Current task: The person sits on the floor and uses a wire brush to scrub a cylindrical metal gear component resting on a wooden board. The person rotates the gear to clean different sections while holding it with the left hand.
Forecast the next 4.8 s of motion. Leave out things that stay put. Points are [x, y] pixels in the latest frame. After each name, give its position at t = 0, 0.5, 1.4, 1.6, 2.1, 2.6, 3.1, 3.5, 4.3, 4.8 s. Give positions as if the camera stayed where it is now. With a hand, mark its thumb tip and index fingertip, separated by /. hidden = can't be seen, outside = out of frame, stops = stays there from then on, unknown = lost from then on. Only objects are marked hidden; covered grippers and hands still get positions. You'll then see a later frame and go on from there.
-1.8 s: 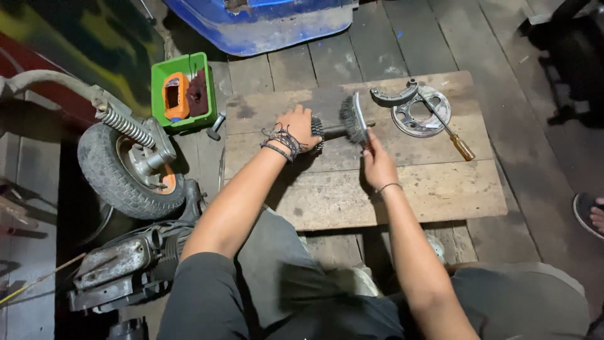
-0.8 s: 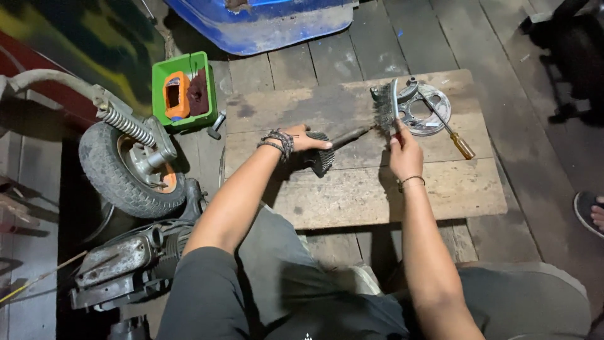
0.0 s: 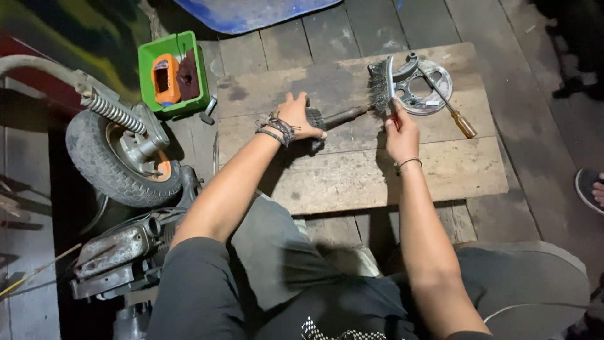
wire brush with red handle: [386, 91] [360, 104] [383, 85] [336, 111] [367, 101] [385, 90] [361, 92] [346, 98] [332, 95] [331, 103]
left hand: [323, 134]/[305, 106] [333, 147]/[313, 121] [323, 119]/[304, 105] [320, 116]/[302, 104] [318, 114]/[302, 100] [313, 106]/[305, 90] [319, 116]/[308, 89] stops
right hand: [388, 122]/[392, 101] [375, 133]/[370, 113] [386, 124]/[387, 98] [352, 142]/[349, 118] [375, 133]/[375, 112] [388, 128]/[388, 104] [366, 131]/[364, 109] [354, 140]/[351, 116] [344, 140]/[338, 114] [343, 140]/[339, 117]

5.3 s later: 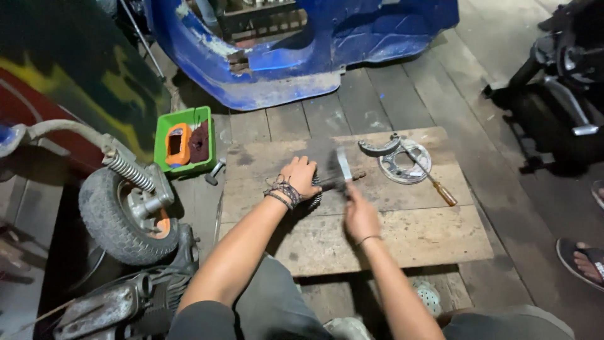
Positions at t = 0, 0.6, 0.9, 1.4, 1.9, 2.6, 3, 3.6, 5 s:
wire brush with red handle: [342, 172] [369, 168] [363, 171] [364, 167] [352, 173] [354, 176] [351, 178] [349, 178] [342, 172]
right hand: [351, 205]/[347, 182] [375, 198]/[374, 180] [371, 203]/[369, 182] [370, 199]/[369, 178] [364, 202]/[363, 183] [369, 207]/[367, 184] [366, 207]/[364, 186] [359, 205]/[360, 186] [348, 199]/[354, 199]

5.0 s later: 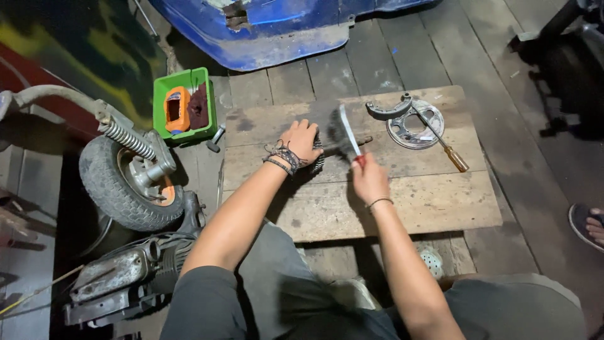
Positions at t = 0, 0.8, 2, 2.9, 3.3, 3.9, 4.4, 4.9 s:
wire brush with red handle: [347, 135] [355, 134] [375, 134] [367, 136] [364, 135] [359, 135] [346, 144] [338, 145]
right hand: [353, 164]/[359, 164] [362, 160]/[368, 164] [379, 160]/[384, 166] [373, 164]/[378, 166] [371, 161]/[376, 166] [367, 162]/[372, 168] [361, 167]/[364, 172] [355, 168]/[361, 174]

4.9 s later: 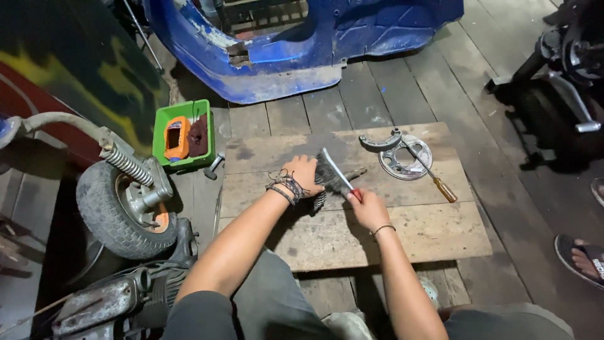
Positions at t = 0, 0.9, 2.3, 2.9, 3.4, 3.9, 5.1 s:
wire brush with red handle: [333, 175] [348, 172] [364, 167] [350, 167] [341, 174] [357, 168] [352, 167]
left hand: [323, 187]/[310, 167] [324, 192]/[312, 169] [324, 189]/[313, 169] [323, 189]/[314, 166] [323, 189]/[314, 168] [326, 194]/[316, 171] [325, 197]/[325, 176]
right hand: [349, 197]/[355, 203] [358, 194]/[361, 202] [372, 191]/[377, 201] [359, 192]/[363, 203] [351, 197]/[357, 203] [365, 192]/[371, 201] [361, 190]/[366, 199]

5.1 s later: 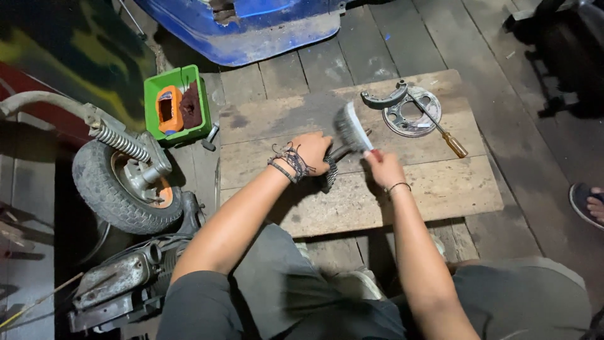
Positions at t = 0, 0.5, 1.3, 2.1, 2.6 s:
wire brush with red handle: [355, 130] [369, 124] [359, 126] [370, 125] [357, 126]
left hand: [326, 164]/[326, 142] [331, 168]/[318, 146] [342, 181]/[329, 151] [343, 183]/[331, 157] [334, 172]/[320, 148]
right hand: [366, 155]/[371, 164] [378, 151]/[384, 161] [369, 151]/[374, 161] [375, 150]/[382, 159] [367, 150]/[374, 162]

